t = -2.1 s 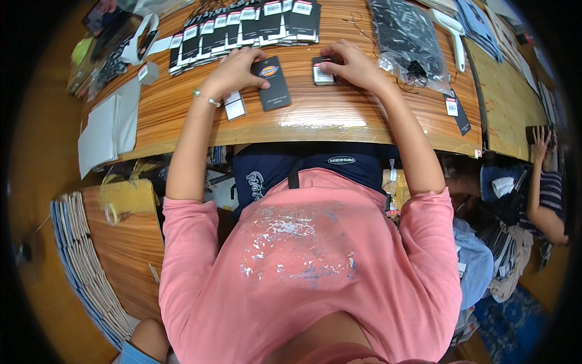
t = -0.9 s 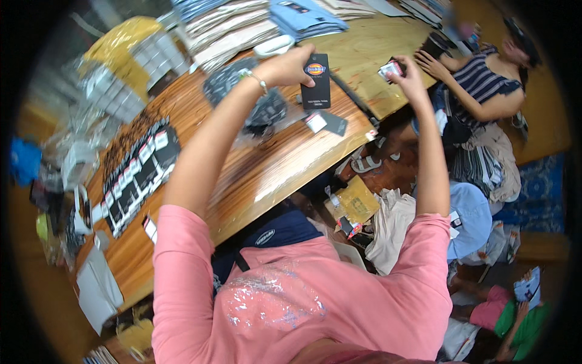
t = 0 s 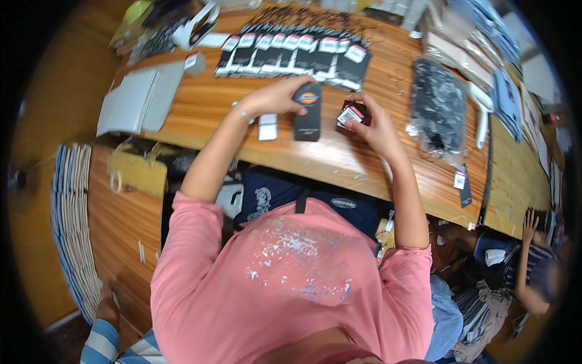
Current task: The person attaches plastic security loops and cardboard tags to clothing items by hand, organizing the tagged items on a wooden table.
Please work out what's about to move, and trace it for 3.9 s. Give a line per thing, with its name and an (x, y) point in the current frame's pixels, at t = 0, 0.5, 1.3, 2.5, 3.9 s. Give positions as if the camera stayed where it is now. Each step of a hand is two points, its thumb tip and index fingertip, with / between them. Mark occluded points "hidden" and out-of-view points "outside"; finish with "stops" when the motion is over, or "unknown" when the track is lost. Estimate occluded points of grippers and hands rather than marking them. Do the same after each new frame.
stack of black Dickies logo tags: (307, 112) (317, 119) (304, 114) stops
set of black hang tags with barcode: hidden hidden (322, 134) (346, 158) (360, 173)
left hand: (304, 111)/(317, 85) (310, 114)/(320, 89) (318, 121)/(318, 101) (341, 144)/(345, 125) (360, 152)/(368, 141)
right hand: (352, 123)/(356, 102) (354, 124)/(356, 108) (389, 134)/(397, 118) (447, 147)/(451, 150) (383, 134)/(362, 130)

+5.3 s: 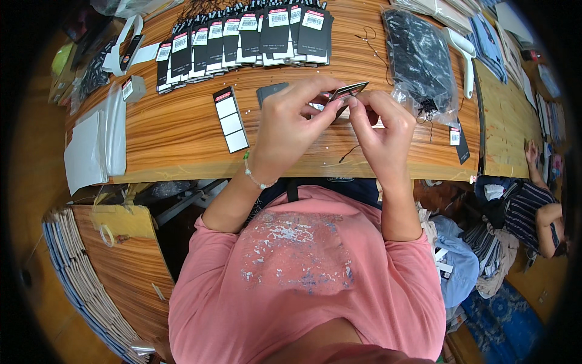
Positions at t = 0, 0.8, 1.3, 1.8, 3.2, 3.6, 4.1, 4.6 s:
set of black hang tags with barcode: (346, 92) (352, 96) (363, 102) (374, 104) (395, 113) (375, 108) (362, 98) (373, 91)
black string security loop: (351, 147) (353, 153) (354, 151) hidden hidden hidden hidden (374, 105)
left hand: (338, 103)/(341, 85) (344, 110)/(347, 99) (354, 112)/(360, 100) (365, 107)/(375, 97) (393, 115)/(394, 109) (373, 110)/(381, 102) (361, 100)/(365, 88) (364, 98)/(366, 79)
right hand: (354, 103)/(358, 106) (358, 102)/(352, 111) (369, 107)/(363, 116) (393, 116)/(386, 123) (409, 129)/(399, 132) (399, 117)/(395, 128) (380, 107)/(373, 115) (378, 105)/(378, 108)

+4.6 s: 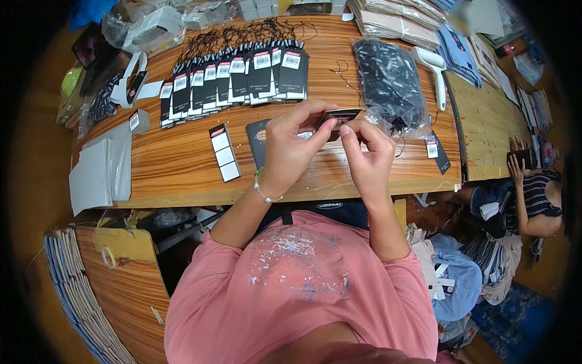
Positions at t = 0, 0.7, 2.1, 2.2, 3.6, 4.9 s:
set of black hang tags with barcode: (338, 116) (330, 126) (337, 135) (337, 134) (357, 146) (344, 130)
black string security loop: (341, 128) (339, 147) (333, 128) (333, 127) (344, 156) (350, 144)
left hand: (331, 124)/(331, 107) (331, 132)/(332, 121) (321, 140)/(329, 129) (321, 140)/(328, 129) (258, 131)/(250, 104) (339, 130)/(339, 117)
right hand: (344, 128)/(345, 131) (343, 129)/(343, 135) (340, 142)/(339, 133) (341, 142)/(338, 134) (400, 139)/(402, 119) (356, 129)/(363, 126)

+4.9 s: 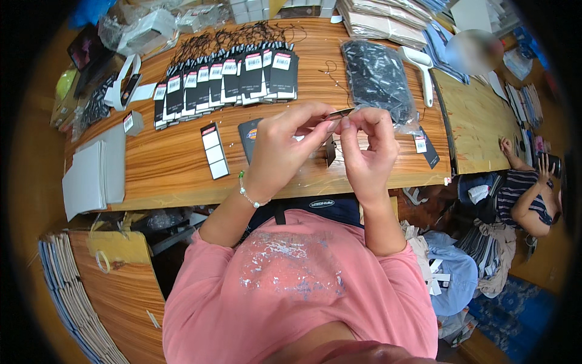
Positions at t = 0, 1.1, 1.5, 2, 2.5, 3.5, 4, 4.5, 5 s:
set of black hang tags with barcode: (335, 123) (330, 145) (333, 135) (302, 162) (323, 128) (328, 184) (356, 187) (358, 167) (347, 167)
black string security loop: (340, 136) (340, 122) (349, 121) (335, 134) (343, 110) hidden hidden hidden hidden
left hand: (329, 124)/(329, 111) (323, 128)/(326, 120) (333, 134)/(341, 123) (323, 138)/(331, 130) (306, 126)/(317, 120) (325, 133)/(323, 108) (349, 174)/(348, 126) (338, 157)/(327, 109) (316, 145)/(312, 113)
right hand: (346, 122)/(352, 119) (342, 122)/(348, 107) (353, 118)/(348, 108) (339, 121)/(333, 124) (397, 91)/(388, 89) (349, 108)/(344, 106) (356, 117)/(355, 117) (383, 113)/(378, 113) (389, 114)/(386, 113)

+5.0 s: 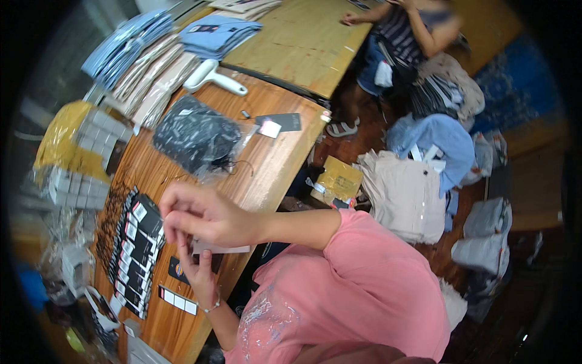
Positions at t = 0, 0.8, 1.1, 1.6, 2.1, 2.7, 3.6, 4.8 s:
set of black hang tags with barcode: (218, 249) (241, 273) (245, 275) (244, 277) (237, 276) (241, 270) (226, 261) (197, 265)
left hand: (199, 250)/(179, 230) (225, 256)/(202, 239) (231, 257)/(202, 238) (220, 259)/(208, 242) (223, 255)/(199, 237) (232, 257)/(213, 241) (239, 253)/(228, 245) (177, 264)/(166, 269)
right hand: (168, 223)/(168, 222) (201, 236)/(203, 236) (209, 235)/(207, 235) (212, 227)/(210, 228) (210, 225)/(208, 227) (215, 207)/(209, 211) (214, 209)/(211, 205) (184, 208)/(182, 202)

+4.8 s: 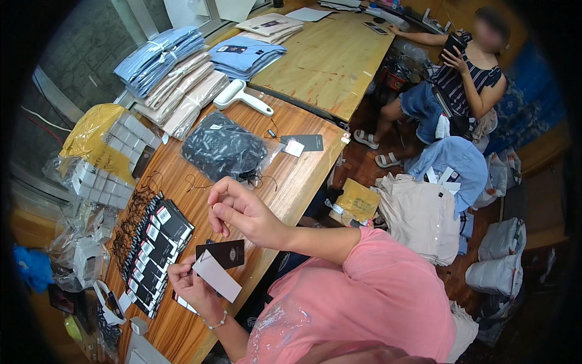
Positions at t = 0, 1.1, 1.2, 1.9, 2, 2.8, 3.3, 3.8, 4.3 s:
set of black hang tags with barcode: (220, 266) (213, 274) (224, 271) (215, 307) (208, 323) (324, 325) (361, 332) (351, 319) (291, 300)
left hand: (198, 265)/(187, 269) (214, 268)/(206, 263) (222, 265)/(216, 260) (207, 305)/(202, 296) (208, 322)/(190, 313) (292, 341)/(287, 339) (340, 345)/(345, 340) (323, 326)/(331, 324) (266, 298)/(266, 297)
right hand: (216, 209)/(214, 204) (241, 239)/(235, 232) (233, 248)/(229, 241) (224, 283)/(219, 273) (228, 298)/(218, 291) (381, 316)/(387, 337) (414, 316)/(422, 331) (406, 294)/(421, 320) (375, 278)/(384, 305)

